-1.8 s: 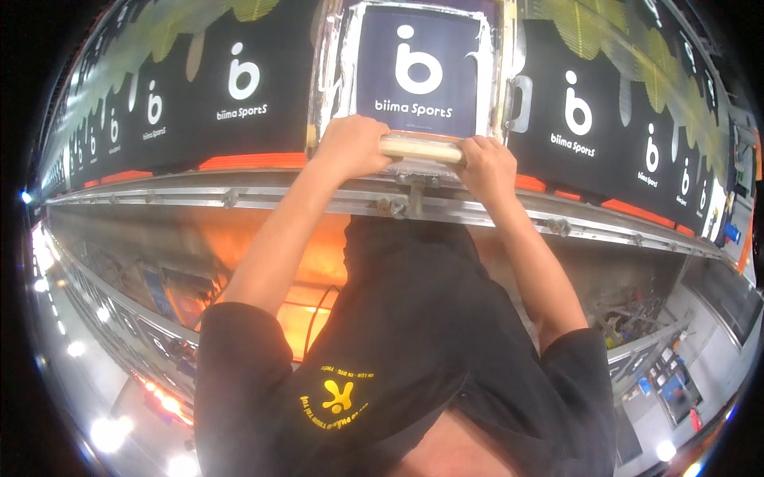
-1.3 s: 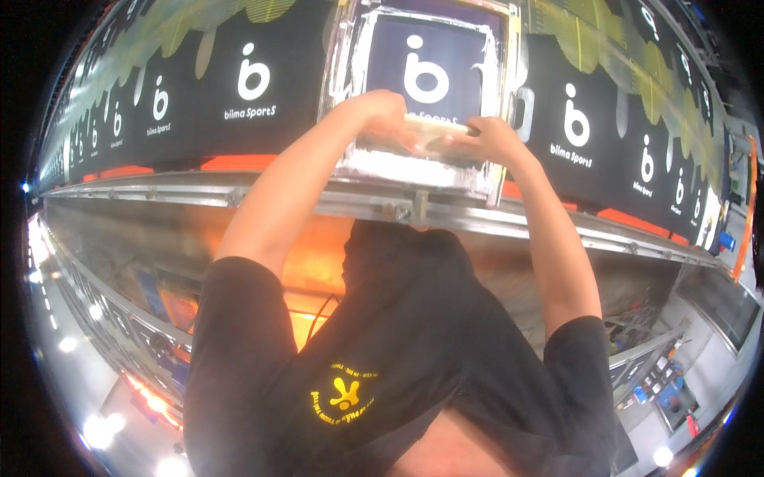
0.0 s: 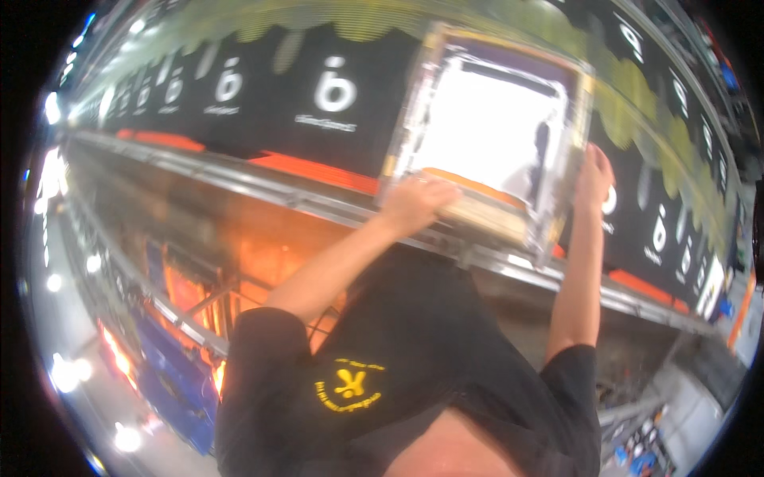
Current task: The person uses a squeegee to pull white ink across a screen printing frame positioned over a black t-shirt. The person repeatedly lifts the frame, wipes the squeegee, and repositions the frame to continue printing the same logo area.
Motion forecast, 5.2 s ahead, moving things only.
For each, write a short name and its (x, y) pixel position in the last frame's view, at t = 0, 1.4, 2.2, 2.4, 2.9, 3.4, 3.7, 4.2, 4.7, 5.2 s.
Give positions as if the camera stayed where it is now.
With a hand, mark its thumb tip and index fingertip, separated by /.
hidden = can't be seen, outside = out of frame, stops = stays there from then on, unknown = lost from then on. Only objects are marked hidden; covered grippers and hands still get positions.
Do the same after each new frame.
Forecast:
wooden squeegee with orange blade: (468, 211) (361, 46) (309, 155) (307, 148) (356, 46) (318, 144) (309, 156) (354, 42) (334, 103) (318, 139)
screen printing frame: (487, 137) (325, 93) stops
left hand: (439, 208)/(456, 191) (329, 53)/(325, 47) (292, 161)/(286, 146) (289, 154)/(277, 145) (334, 54)/(323, 47) (297, 148)/(292, 135) (287, 157)/(282, 147) (330, 52)/(315, 51) (311, 112)/(305, 102) (311, 150)/(299, 137)
right hand: (588, 143)/(587, 142) (402, 64)/(431, 56) (340, 169)/(343, 157) (330, 159)/(346, 154) (372, 54)/(391, 54) (344, 151)/(354, 148) (331, 167)/(346, 163) (369, 53)/(390, 53) (355, 115)/(370, 110) (330, 150)/(346, 143)

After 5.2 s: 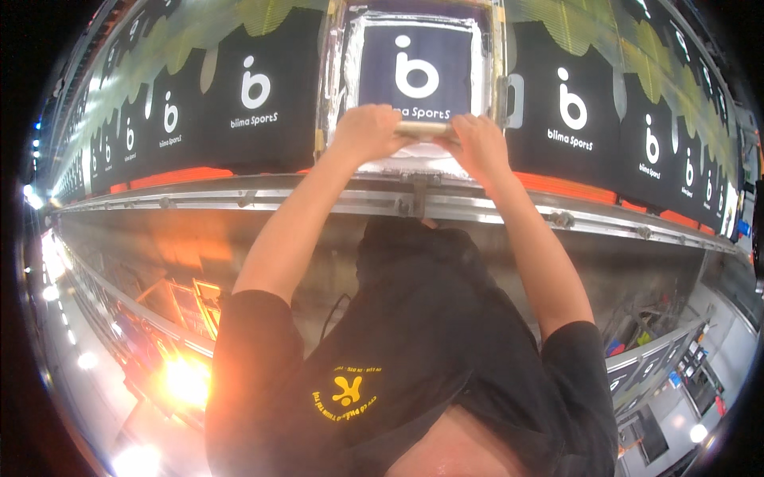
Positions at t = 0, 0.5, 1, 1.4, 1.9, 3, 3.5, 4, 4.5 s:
wooden squeegee with orange blade: (420, 129) (432, 95) (434, 19) (418, 119) (329, 151) (269, 30) (271, 43) (253, 149) (260, 46)
screen printing frame: (414, 81) (414, 81) (421, 80) (417, 77) (323, 75) (270, 91) (257, 90) stops
left hand: (414, 141)/(389, 130) (421, 108)/(394, 92) (417, 30)/(404, 22) (397, 124)/(399, 111) (304, 164)/(315, 141) (257, 46)/(254, 40) (254, 61)/(247, 58) (240, 160)/(234, 151) (244, 62)/(234, 64)
right hand: (439, 139)/(456, 129) (517, 80)/(519, 85) (523, 75)/(522, 82) (527, 54)/(526, 62) (445, 39)/(450, 44) (342, 53)/(365, 50) (287, 48)/(305, 35) (279, 153)/(278, 144) (274, 49)/(291, 41)

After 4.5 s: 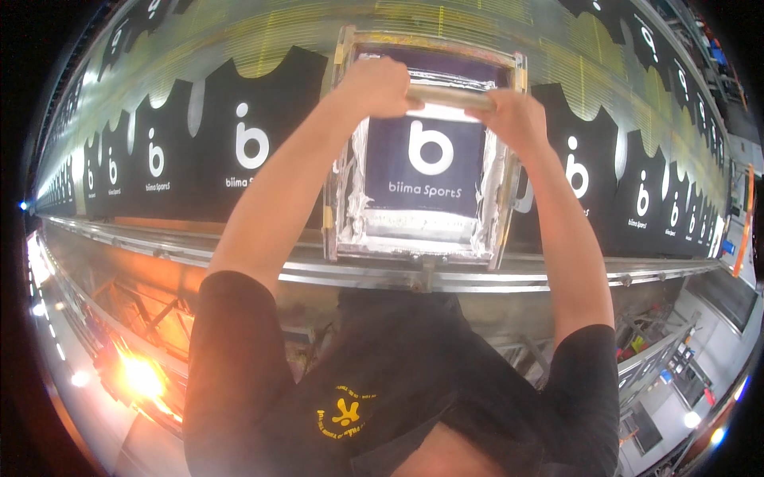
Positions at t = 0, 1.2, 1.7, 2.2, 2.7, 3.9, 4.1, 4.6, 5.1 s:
wooden squeegee with orange blade: (444, 98) (438, 165) (445, 87) (422, 223) (443, 201) (415, 235) (363, 222) (256, 220) (248, 214)
screen printing frame: (426, 149) (426, 149) (426, 149) (426, 149) (426, 149) (421, 155) (366, 142) (263, 145) (266, 128)
left hand: (420, 111)/(390, 102) (410, 179)/(383, 167) (422, 98)/(395, 86) (399, 230)/(385, 210) (412, 201)/(416, 195) (399, 246)/(407, 227) (346, 236)/(354, 215) (244, 232)/(254, 210) (221, 231)/(236, 208)
right hand: (468, 113)/(485, 110) (464, 179)/(483, 175) (467, 100)/(484, 98) (450, 230)/(464, 227) (541, 183)/(537, 180) (543, 137)/(543, 133) (491, 128)/(491, 124) (351, 136)/(364, 129) (316, 146)/(340, 130)

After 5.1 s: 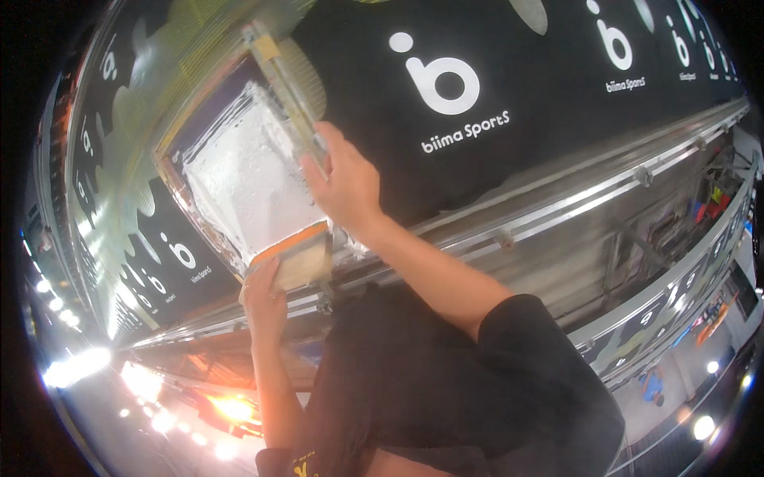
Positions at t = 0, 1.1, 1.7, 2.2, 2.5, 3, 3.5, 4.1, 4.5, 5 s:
wooden squeegee with orange blade: (290, 260) (285, 288) (294, 284) (235, 207) (224, 119) (226, 140) (296, 241) (221, 127) (276, 202) (319, 285)
screen printing frame: (251, 173) (248, 183) (253, 183) (266, 192) (277, 178) (264, 194) stops
left hand: (276, 292)/(275, 263) (261, 316)/(259, 284) (270, 311)/(266, 289) (222, 235)/(214, 218) (214, 146)/(209, 142) (219, 156)/(209, 159) (286, 257)/(277, 246) (219, 153)/(209, 153) (268, 219)/(258, 215) (301, 295)/(293, 284)
right hand: (306, 162)/(319, 129) (307, 185)/(320, 137) (306, 171)/(321, 128) (328, 143)/(342, 111) (339, 131)/(360, 99) (244, 137)/(255, 111) (325, 235)/(319, 233) (236, 132)/(252, 105) (299, 198)/(298, 185) (351, 280)/(338, 276)

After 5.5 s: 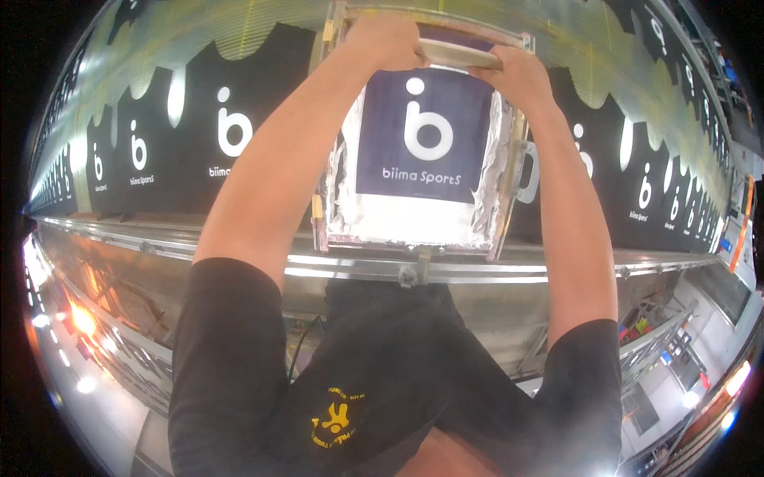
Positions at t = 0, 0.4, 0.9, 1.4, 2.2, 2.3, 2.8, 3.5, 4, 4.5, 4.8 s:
wooden squeegee with orange blade: (449, 54) (426, 182) (442, 188) (452, 98) (428, 156) (421, 207) (293, 213) (248, 58) (249, 57) (245, 198) (239, 178)
screen printing frame: (424, 134) (424, 134) (424, 134) (424, 134) (430, 138) (421, 139) (279, 130) (254, 132) (234, 138) stops
left hand: (426, 64)/(400, 52) (398, 186)/(388, 174) (428, 209)/(397, 190) (432, 118)/(397, 90) (407, 172)/(403, 144) (399, 221)/(399, 196) (262, 221)/(273, 196) (221, 77)/(228, 65) (233, 72)/(217, 70) (226, 206)/(223, 192) (222, 190)/(211, 181)
right hand: (471, 70)/(491, 67) (455, 191)/(469, 186) (452, 211)/(475, 198) (553, 137)/(554, 145) (554, 117)/(551, 119) (551, 112)/(549, 114) (413, 99)/(417, 100) (337, 117)/(356, 117) (260, 64)/(285, 49) (272, 203)/(273, 200) (256, 187)/(272, 180)

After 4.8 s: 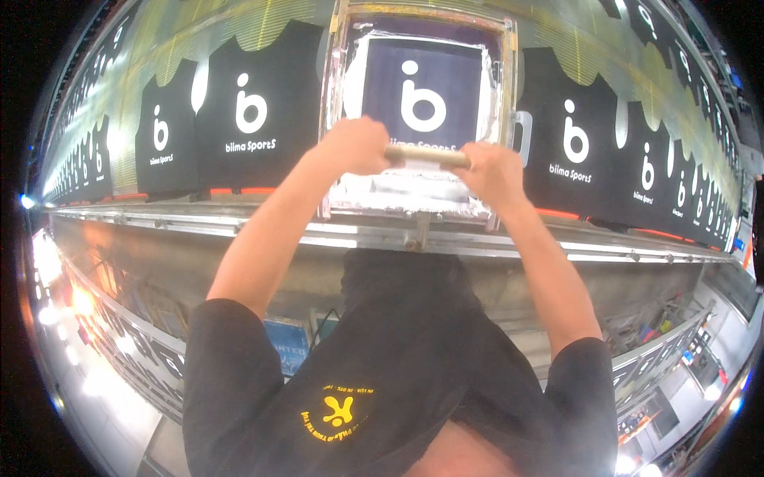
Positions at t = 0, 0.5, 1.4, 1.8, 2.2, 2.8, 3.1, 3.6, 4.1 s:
wooden squeegee with orange blade: (424, 155) (434, 52) (428, 126) (435, 49) (424, 138) (440, 116) (444, 51) (432, 78) (394, 188)
screen printing frame: (420, 110) (420, 110) (420, 110) (420, 110) (420, 110) (420, 110) (426, 111) (425, 112) (392, 109)
left hand: (399, 165)/(374, 157) (413, 62)/(388, 53) (404, 137)/(380, 131) (413, 60)/(389, 52) (402, 150)/(382, 137) (405, 123)/(395, 115) (412, 61)/(403, 51) (407, 88)/(411, 74) (360, 200)/(373, 174)
right hand: (446, 167)/(468, 162) (453, 63)/(473, 59) (450, 140)/(472, 134) (454, 63)/(472, 58) (444, 147)/(464, 142) (548, 122)/(541, 125) (528, 125)/(533, 128) (539, 105)/(537, 111) (522, 84)/(524, 84)

